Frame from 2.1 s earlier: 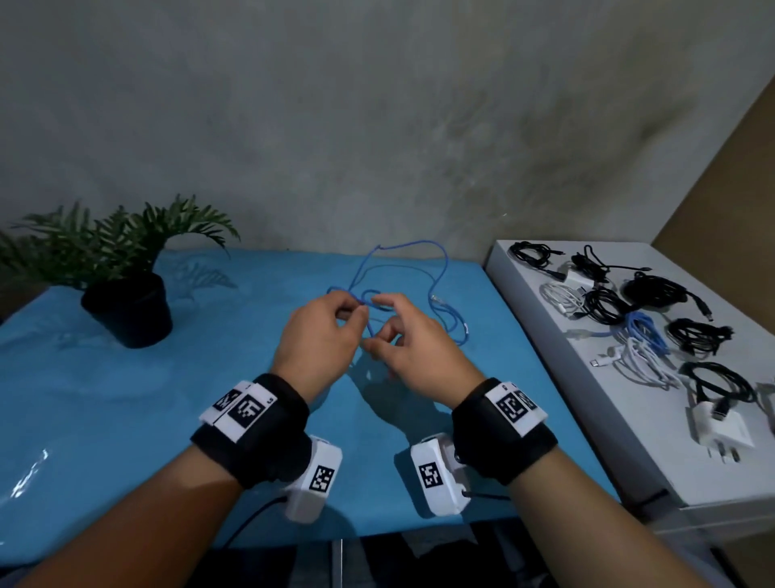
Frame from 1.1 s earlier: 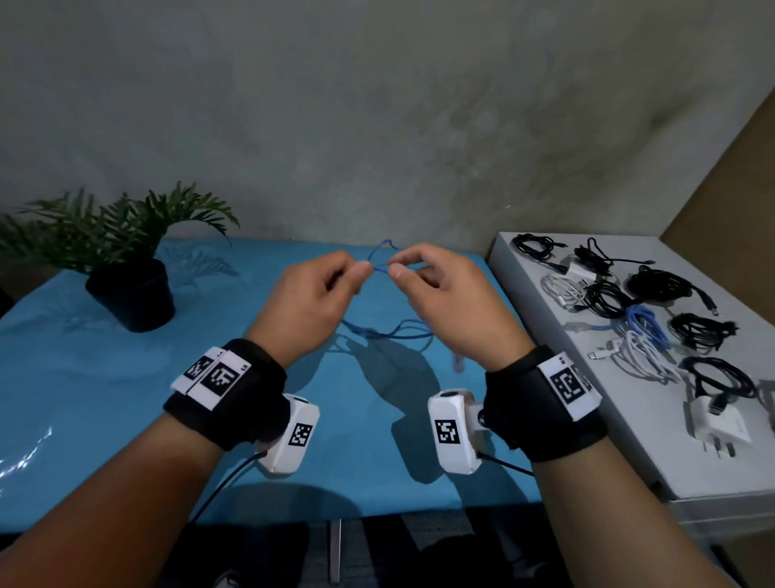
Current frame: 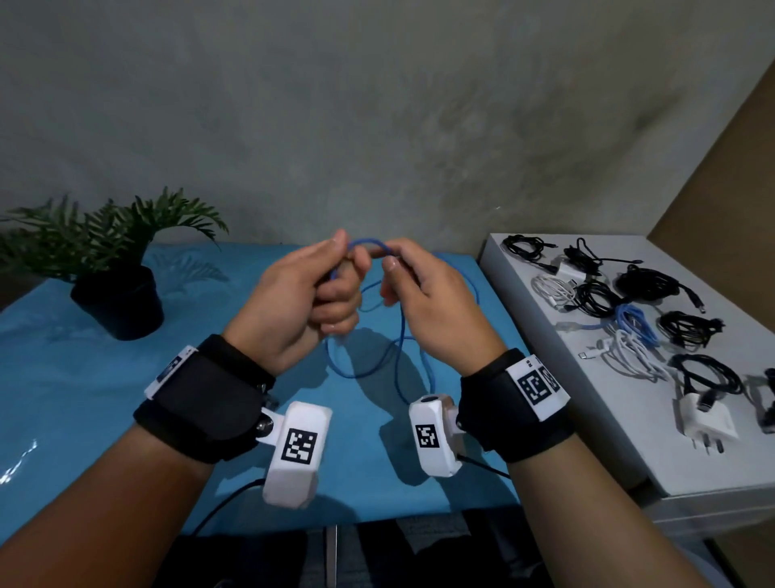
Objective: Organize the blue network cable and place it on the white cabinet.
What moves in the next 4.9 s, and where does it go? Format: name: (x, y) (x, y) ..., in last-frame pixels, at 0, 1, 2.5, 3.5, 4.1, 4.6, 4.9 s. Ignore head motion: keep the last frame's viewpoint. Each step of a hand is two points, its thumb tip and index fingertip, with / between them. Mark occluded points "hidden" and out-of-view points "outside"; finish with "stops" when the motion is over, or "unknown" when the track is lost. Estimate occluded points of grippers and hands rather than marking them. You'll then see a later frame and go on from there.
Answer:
blue network cable: (378, 315) (366, 327) (347, 259) (354, 253) (320, 217) (371, 272) (375, 263)
left hand: (343, 231)/(361, 263) (377, 301)/(368, 347) (322, 208)/(376, 205) (339, 206)/(370, 211) (354, 227)/(362, 213) (368, 236)/(369, 272) (363, 224)/(365, 248)
right hand: (390, 260)/(373, 257) (391, 282)/(392, 294) (386, 240)/(369, 257) (402, 229)/(395, 263) (369, 296)/(341, 295) (401, 223)/(414, 220) (393, 205)/(353, 222)

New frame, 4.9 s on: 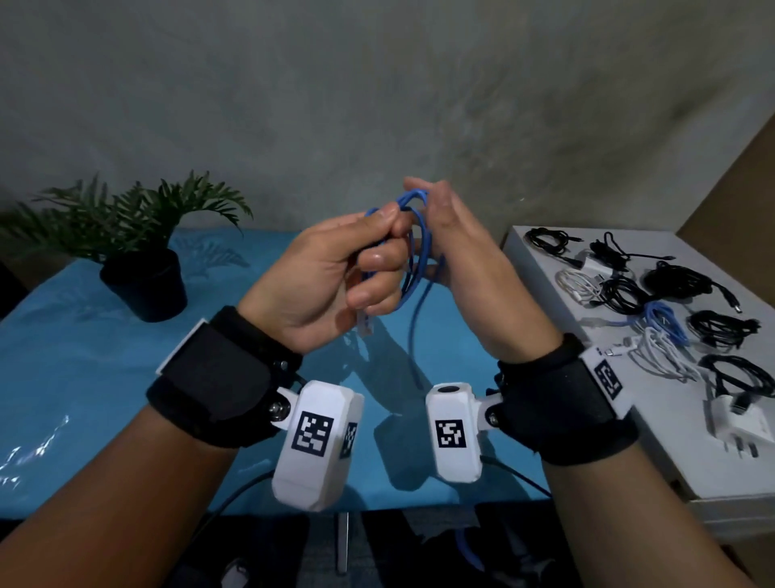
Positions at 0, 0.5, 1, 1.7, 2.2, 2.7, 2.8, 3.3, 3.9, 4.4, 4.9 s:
blue network cable: (409, 249) (414, 243) (404, 263) (378, 259) (406, 306) (384, 228) (376, 224) (350, 232) (389, 281) (383, 280) (382, 293)
left hand: (398, 209)/(401, 233) (385, 196)/(394, 231) (393, 198)/(418, 214) (393, 248)/(370, 276) (417, 255)/(396, 302) (349, 164)/(360, 199) (336, 163)/(353, 198) (381, 238)/(356, 256) (386, 214)/(372, 257) (388, 210)/(388, 254) (397, 215)/(388, 264)
right hand: (431, 189)/(388, 206) (423, 195)/(390, 195) (434, 203)/(399, 208) (374, 299)/(369, 323) (430, 240)/(435, 237) (410, 222)/(395, 251) (408, 224)/(396, 256) (349, 306)/(374, 321) (403, 223)/(384, 248) (397, 239)/(380, 257) (408, 222)/(378, 228)

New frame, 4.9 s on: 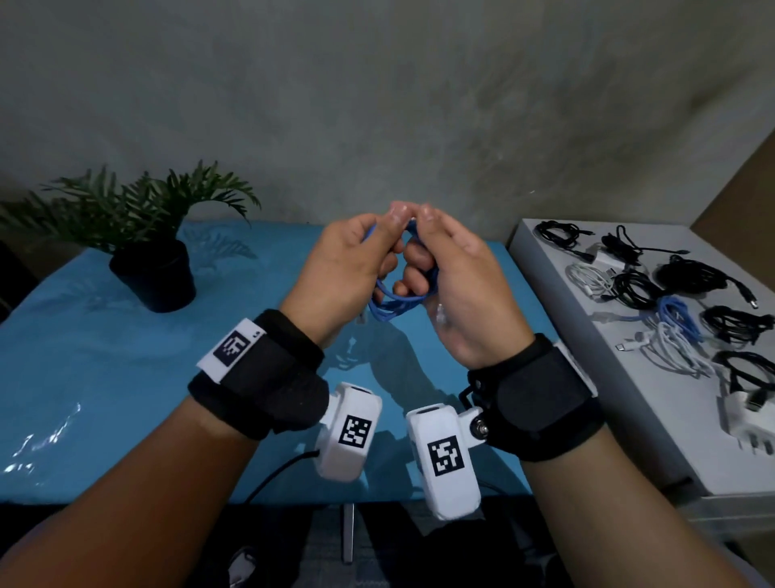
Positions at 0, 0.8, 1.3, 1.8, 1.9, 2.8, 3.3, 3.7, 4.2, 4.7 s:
blue network cable: (394, 285) (420, 265) (435, 268) (435, 262) (435, 264) (447, 275) (439, 290) (428, 287) (423, 300) (400, 305)
left hand: (410, 205)/(400, 255) (401, 264)/(386, 292) (401, 273)/(391, 283) (417, 263)/(402, 264) (414, 257)/(397, 249) (418, 240)/(414, 254) (381, 219)/(377, 243) (416, 260)/(430, 257) (459, 258)/(419, 242) (412, 290)/(420, 281)
right hand: (421, 212)/(390, 218) (449, 214)/(423, 204) (457, 215)/(432, 207) (461, 208)/(432, 198) (459, 209)/(426, 200) (463, 222)/(433, 219) (436, 245)/(415, 234) (436, 232)/(440, 238) (425, 236)/(430, 245) (395, 243)/(410, 254)

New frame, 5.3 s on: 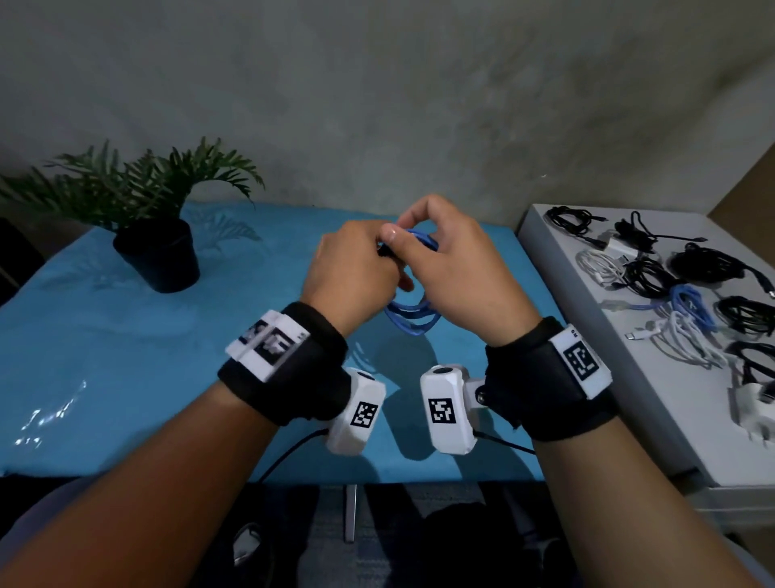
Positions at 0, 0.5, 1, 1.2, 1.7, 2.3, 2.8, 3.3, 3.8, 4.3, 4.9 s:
blue network cable: (412, 291) (454, 256) (430, 252) (423, 263) (420, 250) (416, 235) (392, 250) (405, 240) (404, 241) (396, 245) (403, 248)
left hand: (391, 252)/(407, 266) (395, 231)/(403, 250) (400, 195)/(419, 276) (422, 212)/(413, 238) (406, 212)/(418, 212) (389, 191)/(401, 172) (382, 182)/(388, 191) (386, 174)/(384, 195) (393, 174)/(394, 192) (391, 182)/(389, 203) (403, 199)/(397, 218)
right hand: (385, 225)/(401, 237) (458, 215)/(443, 214) (443, 206)/(427, 210) (425, 214)/(403, 217) (445, 221)/(421, 194) (456, 227)/(423, 202) (460, 227)/(445, 231) (411, 233)/(407, 224) (444, 199)/(396, 226) (409, 249)/(404, 260) (418, 254)/(409, 238)

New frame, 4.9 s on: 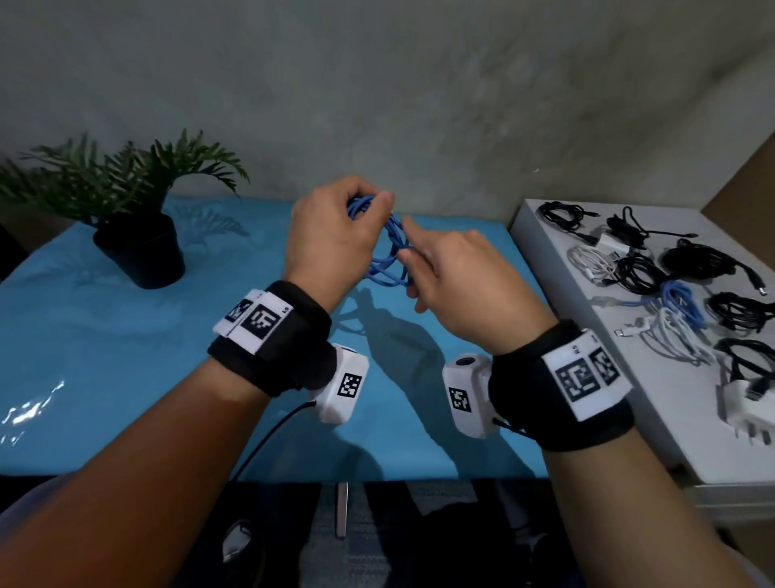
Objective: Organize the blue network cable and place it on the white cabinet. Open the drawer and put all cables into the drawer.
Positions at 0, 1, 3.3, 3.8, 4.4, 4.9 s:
blue network cable: (385, 242) (420, 214) outside outside stops
white cabinet top drawer: (736, 498) (736, 498) (736, 498) (736, 498) outside outside
left hand: (386, 193)/(381, 212) (356, 169)/(389, 204) (402, 361)/(387, 360) (410, 447)/(384, 372) (416, 427)/(384, 380) (431, 423)/(385, 382)
right hand: (400, 249)/(393, 233) (452, 209)/(442, 210) (762, 304)/outside (671, 472)/outside (645, 478)/outside (660, 497)/outside

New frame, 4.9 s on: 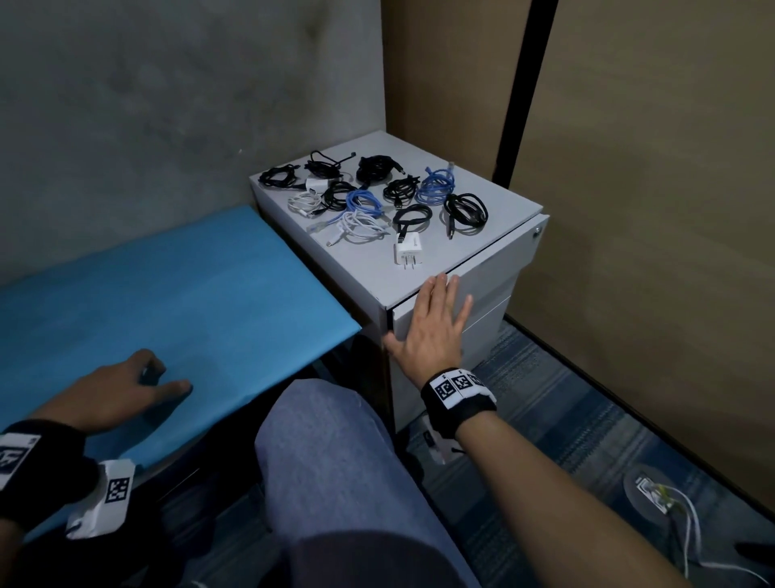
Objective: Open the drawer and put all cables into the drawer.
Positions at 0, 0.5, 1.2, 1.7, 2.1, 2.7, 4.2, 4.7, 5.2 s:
white cabinet top drawer: (476, 274) (475, 276) (478, 284) (475, 290) (491, 310) (507, 331) (560, 374) stops
left hand: (189, 383)/(163, 379) (189, 384)/(163, 377) (183, 391)/(158, 375) (179, 394)/(157, 375) (182, 393)/(159, 375) (170, 383)/(152, 369) (172, 396)/(159, 372) unknown
right hand: (385, 331)/(433, 277) (385, 332)/(434, 278) (387, 313)/(438, 286) (400, 316)/(430, 300) (419, 359)/(423, 296) (447, 405)/(463, 374) (466, 380)/(468, 319) (485, 399)/(475, 336) (497, 410)/(485, 345)

